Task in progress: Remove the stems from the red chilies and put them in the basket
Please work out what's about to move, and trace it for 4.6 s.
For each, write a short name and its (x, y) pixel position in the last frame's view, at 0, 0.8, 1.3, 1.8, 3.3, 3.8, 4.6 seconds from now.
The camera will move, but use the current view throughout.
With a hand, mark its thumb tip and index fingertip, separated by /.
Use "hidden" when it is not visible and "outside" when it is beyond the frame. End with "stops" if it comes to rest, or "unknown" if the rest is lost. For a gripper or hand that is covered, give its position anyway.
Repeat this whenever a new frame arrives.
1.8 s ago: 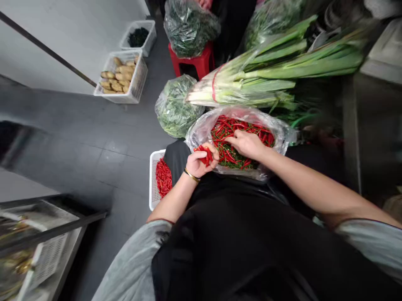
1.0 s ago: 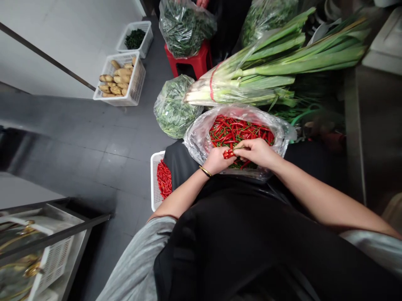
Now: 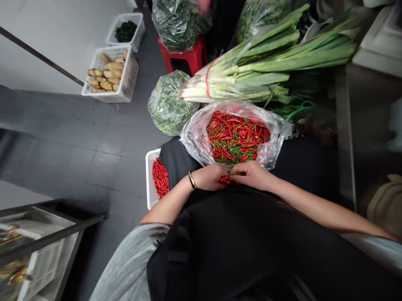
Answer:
handful of red chilies: (224, 179) (214, 144) (197, 143) (207, 143) (193, 148) (214, 137) (208, 145)
left hand: (226, 185)/(223, 185) (230, 149)/(222, 148) (211, 144)/(207, 145) (221, 140)/(218, 142) (200, 151)/(204, 147) (227, 140)/(222, 144) (222, 152)/(217, 148)
right hand: (228, 177)/(232, 182) (226, 139)/(230, 142) (223, 149)/(226, 150) (220, 149)/(222, 154) (222, 152)/(223, 154) (227, 132)/(226, 132) (233, 155)/(241, 158)

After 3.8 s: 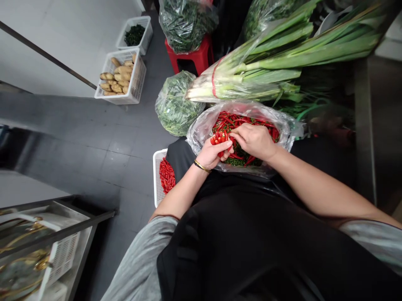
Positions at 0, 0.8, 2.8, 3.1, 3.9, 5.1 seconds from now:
handful of red chilies: (220, 139) (214, 146) (161, 168) hidden hidden hidden
handful of red chilies: hidden hidden hidden hidden (211, 167) (238, 170)
left hand: (233, 142)/(228, 146) (228, 153)/(223, 149) (165, 168)/(158, 166) (193, 151)/(191, 146) (217, 159)/(214, 160) (248, 183)/(237, 183)
right hand: (234, 133)/(232, 133) (239, 156)/(247, 159) (228, 155)/(232, 154) (234, 143)/(239, 147) (219, 147)/(221, 146) (234, 165)/(243, 171)

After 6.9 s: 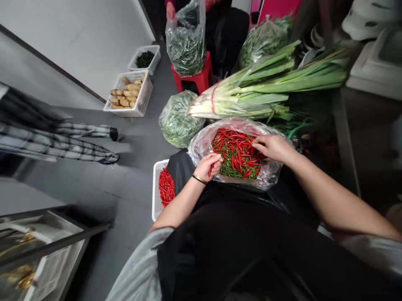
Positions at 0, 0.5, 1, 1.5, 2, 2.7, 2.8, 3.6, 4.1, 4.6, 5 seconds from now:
handful of red chilies: (214, 165) (221, 158) (230, 164) (230, 173) (230, 190) (219, 160) (228, 161) (216, 174) (220, 172) (226, 163) (225, 178)
left hand: (221, 156)/(220, 161) (236, 159)/(230, 161) (244, 170)/(232, 170) (242, 171)/(231, 175) (239, 202)/(228, 198) (230, 161)/(228, 160) (239, 165)/(233, 163) (219, 179)/(225, 176) (232, 170)/(228, 170) (233, 168)/(232, 161) (235, 186)/(233, 185)
right hand: (251, 146)/(249, 147) (238, 155)/(241, 157) (236, 154)/(240, 159) (240, 162)/(240, 161) (238, 171)/(240, 182) (234, 151)/(234, 152) (233, 156)/(235, 158) (239, 161)/(243, 162) (231, 169)/(225, 167) (241, 160)/(241, 161) (237, 171)/(236, 177)

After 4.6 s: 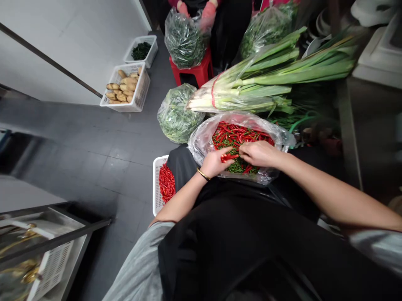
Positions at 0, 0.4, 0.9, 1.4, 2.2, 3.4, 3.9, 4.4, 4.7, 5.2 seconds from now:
handful of red chilies: (227, 157) (226, 172) (218, 158) (222, 166) (224, 166) (206, 159) (222, 166) (213, 155) (216, 156) (212, 160)
left hand: (235, 162)/(233, 156) (237, 180)/(234, 180) (231, 163)/(227, 157) (234, 168)/(228, 169) (233, 170)/(233, 168) (215, 155)/(213, 156) (231, 167)/(229, 164) (222, 154)/(222, 148) (225, 155)/(226, 152) (222, 162)/(222, 158)
right hand: (242, 154)/(243, 156) (239, 166)/(237, 171) (230, 150)/(228, 153) (217, 144)/(218, 144) (220, 143)/(224, 142) (218, 154)/(223, 153) (226, 150)/(227, 149) (229, 153)/(230, 151) (234, 162)/(235, 167) (239, 158)/(241, 161)

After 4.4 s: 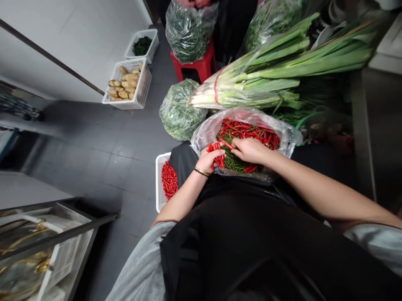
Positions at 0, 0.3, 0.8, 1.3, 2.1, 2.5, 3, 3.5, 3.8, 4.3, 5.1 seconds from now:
handful of red chilies: (216, 152) (219, 153) (215, 158) (228, 165) hidden hidden hidden hidden hidden hidden hidden
handful of red chilies: hidden hidden hidden hidden hidden (249, 166) (232, 143) (243, 159) (232, 146) (241, 150) (240, 166)
left hand: (226, 151)/(225, 146) (228, 152)/(229, 149) (225, 159)/(225, 156) (239, 175)/(237, 169) (181, 148)/(180, 142) (255, 163)/(247, 168) (247, 143)/(243, 147) (253, 154)/(245, 161) (245, 146)/(242, 149) (249, 156)/(242, 154) (244, 173)/(240, 173)
right hand: (232, 150)/(233, 148) (238, 160)/(238, 164) (242, 156)/(245, 159) (240, 150)/(245, 157) (260, 148)/(259, 149) (253, 157)/(250, 159) (258, 132)/(261, 137) (251, 142)/(250, 139) (250, 126)/(250, 129) (246, 144)/(247, 145) (241, 158)/(248, 165)

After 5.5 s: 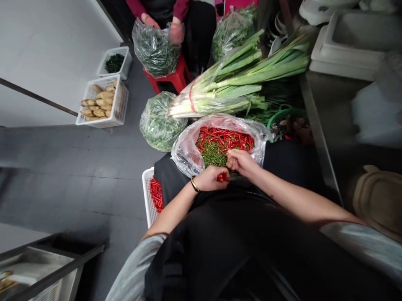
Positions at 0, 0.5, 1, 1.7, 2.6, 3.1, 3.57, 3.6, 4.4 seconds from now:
handful of red chilies: (222, 176) (203, 157) (213, 157) (211, 157) (208, 157) (225, 152) (204, 154) (200, 154) (207, 154)
left hand: (227, 184)/(227, 183) (212, 160)/(213, 158) (221, 153)/(219, 157) (226, 158)/(227, 160) (221, 154)/(216, 157) (240, 160)/(232, 156) (217, 153)/(219, 152) (213, 153)/(214, 151) (218, 150)/(217, 150)
right hand: (227, 152)/(230, 160) (233, 136)/(237, 137) (240, 145)/(238, 143) (240, 151)/(243, 151) (239, 152)/(245, 154) (236, 148)/(234, 152) (238, 145)/(236, 138) (237, 147)/(235, 140) (234, 147)/(235, 149)

